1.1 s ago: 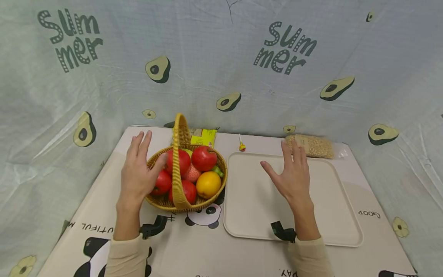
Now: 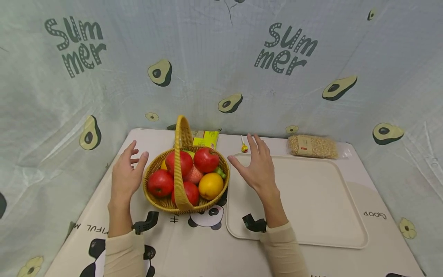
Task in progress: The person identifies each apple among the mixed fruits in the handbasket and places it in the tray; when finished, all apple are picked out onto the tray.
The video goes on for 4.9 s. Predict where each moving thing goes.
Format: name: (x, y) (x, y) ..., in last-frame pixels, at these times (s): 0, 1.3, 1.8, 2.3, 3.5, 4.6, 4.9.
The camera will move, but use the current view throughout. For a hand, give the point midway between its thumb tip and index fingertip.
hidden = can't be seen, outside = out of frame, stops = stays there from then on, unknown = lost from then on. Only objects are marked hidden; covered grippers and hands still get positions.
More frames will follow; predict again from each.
red apple: (206, 160) (206, 160) (206, 160) (207, 159) (208, 159) (224, 158) (229, 157)
left hand: (137, 146) (150, 161) stops
right hand: (237, 146) (209, 153) (204, 156) (204, 157) (204, 157) (220, 156) (224, 155)

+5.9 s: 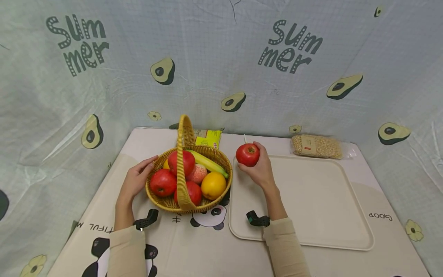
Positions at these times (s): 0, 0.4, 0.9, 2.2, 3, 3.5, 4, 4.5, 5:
right hand: (244, 153) (243, 157) (243, 160) (243, 157) (247, 150) (245, 148) (237, 149) (222, 153) (208, 153)

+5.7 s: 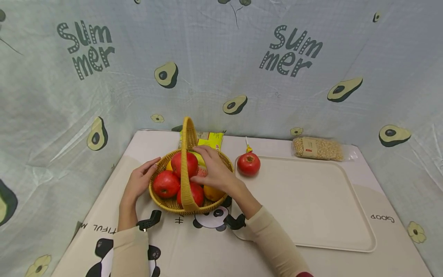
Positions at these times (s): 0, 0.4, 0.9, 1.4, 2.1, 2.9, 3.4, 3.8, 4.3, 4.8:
red apple: (184, 165) (184, 165) (184, 164) (184, 164) (184, 164) (191, 164) (201, 163) (209, 163) (220, 163) (229, 162)
right hand: (189, 164) (184, 167) (180, 166) (174, 165) (174, 165) (181, 167) (192, 165) (201, 166) (213, 165) (223, 163)

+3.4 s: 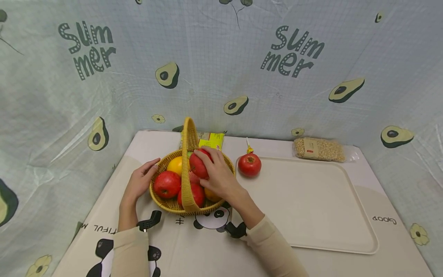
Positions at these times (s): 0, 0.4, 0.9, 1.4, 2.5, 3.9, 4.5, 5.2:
red apple: (201, 164) (209, 163) (221, 164) (230, 163) (251, 158) (278, 160) (277, 165) (278, 166)
right hand: (193, 166) (202, 167) (214, 166) (224, 164) (246, 155) (274, 157) (274, 161) (276, 162)

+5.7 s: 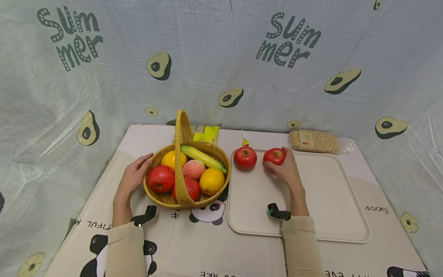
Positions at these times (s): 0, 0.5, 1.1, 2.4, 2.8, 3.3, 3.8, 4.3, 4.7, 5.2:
right hand: (273, 154) (273, 152) (273, 147) (255, 148) (244, 151) (233, 156) (225, 161) (220, 164) (214, 169) (203, 174)

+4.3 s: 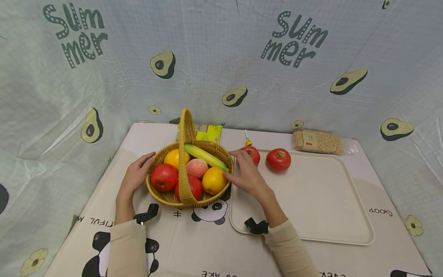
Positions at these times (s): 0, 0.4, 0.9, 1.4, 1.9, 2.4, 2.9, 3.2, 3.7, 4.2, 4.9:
red apple: (189, 189) (189, 189) (189, 189) (189, 189) (188, 188) (188, 188) (188, 188) (187, 188) (191, 182) (200, 172) (210, 169)
right hand: (223, 164) (217, 168) (205, 173) (191, 186) (187, 191) (181, 191) (180, 189) (180, 189) (183, 181) (198, 166) (207, 159)

